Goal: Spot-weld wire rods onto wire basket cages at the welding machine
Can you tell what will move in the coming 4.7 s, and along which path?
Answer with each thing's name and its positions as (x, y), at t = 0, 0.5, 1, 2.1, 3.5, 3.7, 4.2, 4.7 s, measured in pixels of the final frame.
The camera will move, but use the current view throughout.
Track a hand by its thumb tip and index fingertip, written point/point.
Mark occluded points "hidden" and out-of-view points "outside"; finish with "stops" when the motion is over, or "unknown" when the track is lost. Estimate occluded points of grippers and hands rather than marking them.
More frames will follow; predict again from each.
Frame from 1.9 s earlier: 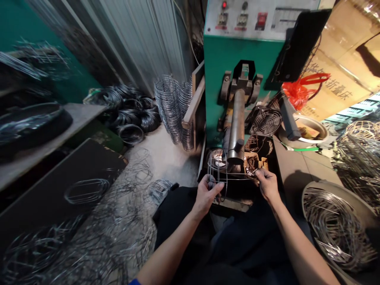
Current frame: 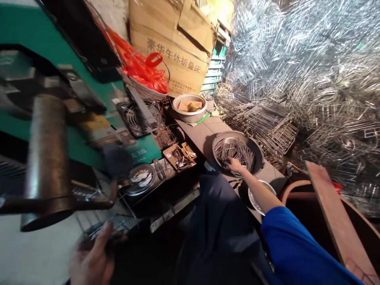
wire basket cage: (106, 212) (100, 232) (80, 262) (110, 249) (99, 230) (112, 253) (137, 275) (104, 235)
curved wire rod: hidden (226, 154) (187, 165) (144, 212) (134, 191) hidden hidden hidden
left hand: (119, 219)/(107, 228) (118, 236)/(106, 242) outside (121, 271)/(115, 275) (109, 240)/(108, 245) (93, 283)/(106, 262) outside/(128, 283) (104, 261)/(96, 239)
right hand: (226, 162)/(226, 161) (227, 147)/(226, 150) (192, 153)/(208, 159) (156, 196)/(178, 191) (148, 177)/(166, 177) (164, 188)/(176, 188) (179, 221)/(182, 216) (142, 189)/(160, 187)

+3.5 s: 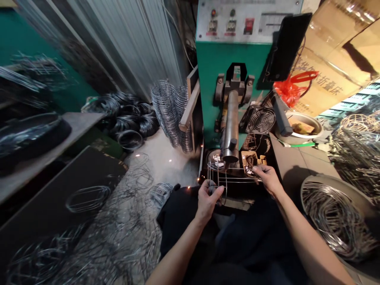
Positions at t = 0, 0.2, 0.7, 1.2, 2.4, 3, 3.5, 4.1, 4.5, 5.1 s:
wire basket cage: (218, 177) (217, 195) (212, 221) (218, 181) (221, 178) (219, 176) (220, 172) (242, 247) (236, 244) (232, 242)
left hand: (223, 187)/(215, 188) (218, 204)/(215, 197) (210, 244)/(206, 220) (221, 197)/(212, 180) (223, 188)/(214, 174) (222, 183)/(214, 171) (222, 176)/(215, 166) (213, 243)/(213, 234) (219, 199)/(223, 192) (214, 182)/(218, 181)
right hand: (254, 168)/(261, 177) (260, 184)/(263, 191) (249, 218)/(249, 216) (251, 173)/(257, 181) (255, 173)/(259, 178) (247, 170)/(255, 179) (247, 165)/(254, 173) (250, 195)/(251, 200) (247, 202)/(242, 195) (240, 184)/(233, 180)

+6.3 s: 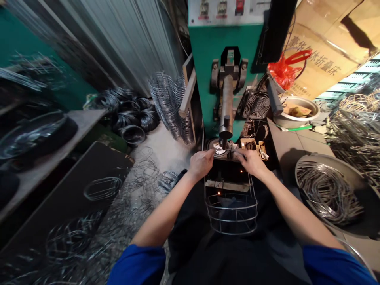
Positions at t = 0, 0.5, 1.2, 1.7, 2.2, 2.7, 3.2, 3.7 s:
wire basket cage: (232, 203) (232, 204) (231, 202) (227, 186) (223, 178) (219, 170) (209, 165) (205, 161)
small metal wire piece: hidden hidden hidden hidden (344, 262) (265, 169) (228, 157) (223, 151)
left hand: (213, 155)/(215, 153) (211, 155)/(214, 154) (208, 179)/(206, 169) (222, 196)/(214, 183) unknown
right hand: (235, 154)/(230, 152) (235, 153)/(230, 154) (252, 166)/(247, 166) (310, 203)/(309, 197) (332, 258)/(336, 262) (274, 176)/(268, 172) (232, 165)/(225, 162) (226, 157)/(221, 156)

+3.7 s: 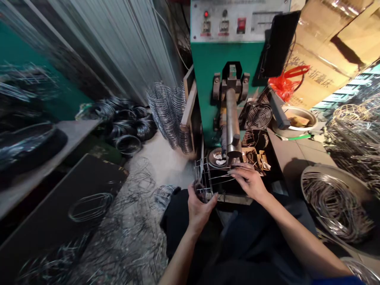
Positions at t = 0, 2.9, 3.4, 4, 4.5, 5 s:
wire basket cage: (210, 178) (237, 232) (224, 211) (225, 199) (216, 187) (214, 178)
small metal wire piece: hidden hidden hidden (279, 195) (237, 178) (232, 170)
left hand: (216, 192)/(198, 180) (231, 254)/(221, 251) (225, 223)/(220, 212) (226, 212)/(218, 201) (208, 193)/(208, 188) (203, 185)/(203, 180)

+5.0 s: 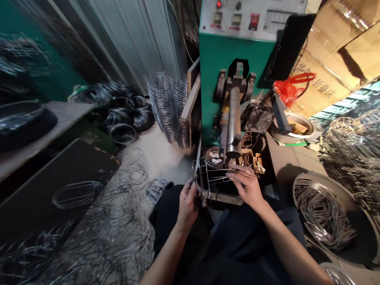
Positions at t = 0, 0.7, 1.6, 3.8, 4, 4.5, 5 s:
wire basket cage: (210, 177) (208, 174) (205, 168) hidden hidden hidden hidden
small metal wire piece: (228, 170) (226, 165) (233, 163) hidden hidden hidden hidden
wire basket cage: hidden hidden hidden hidden hidden (214, 205) (221, 199)
left hand: (198, 183)/(198, 178) (196, 177)/(196, 173) (197, 167)/(198, 166) unknown
right hand: (232, 178)/(226, 176) (230, 173)/(226, 170) (237, 166)/(235, 166) (312, 218)/(314, 215) (304, 223)/(306, 219) (312, 217)/(310, 213) (351, 197)/(340, 201)

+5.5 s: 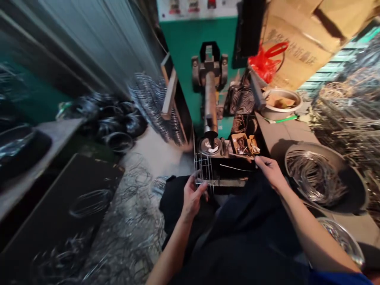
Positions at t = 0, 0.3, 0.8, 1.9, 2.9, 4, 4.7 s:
wire basket cage: (204, 173) (200, 171) (203, 163) (204, 153) (207, 154) (208, 163) (203, 164)
curved wire rod: (237, 166) (227, 164) (221, 162) (221, 152) (232, 152) (236, 161) (223, 164)
curved wire rod: hidden hidden hidden hidden hidden (324, 161) (221, 157)
left hand: (206, 182)/(200, 171) (202, 182)/(196, 169) (208, 172)/(199, 162) (209, 157)/(201, 150) (213, 155)/(204, 149) (216, 171)/(205, 161) (207, 174)/(198, 165)
right hand: (256, 158)/(259, 169) (240, 161)/(252, 170) (232, 157)/(245, 164) (230, 146)/(242, 152) (254, 145)/(256, 145) (339, 154)/(324, 157) (232, 153)/(244, 161)

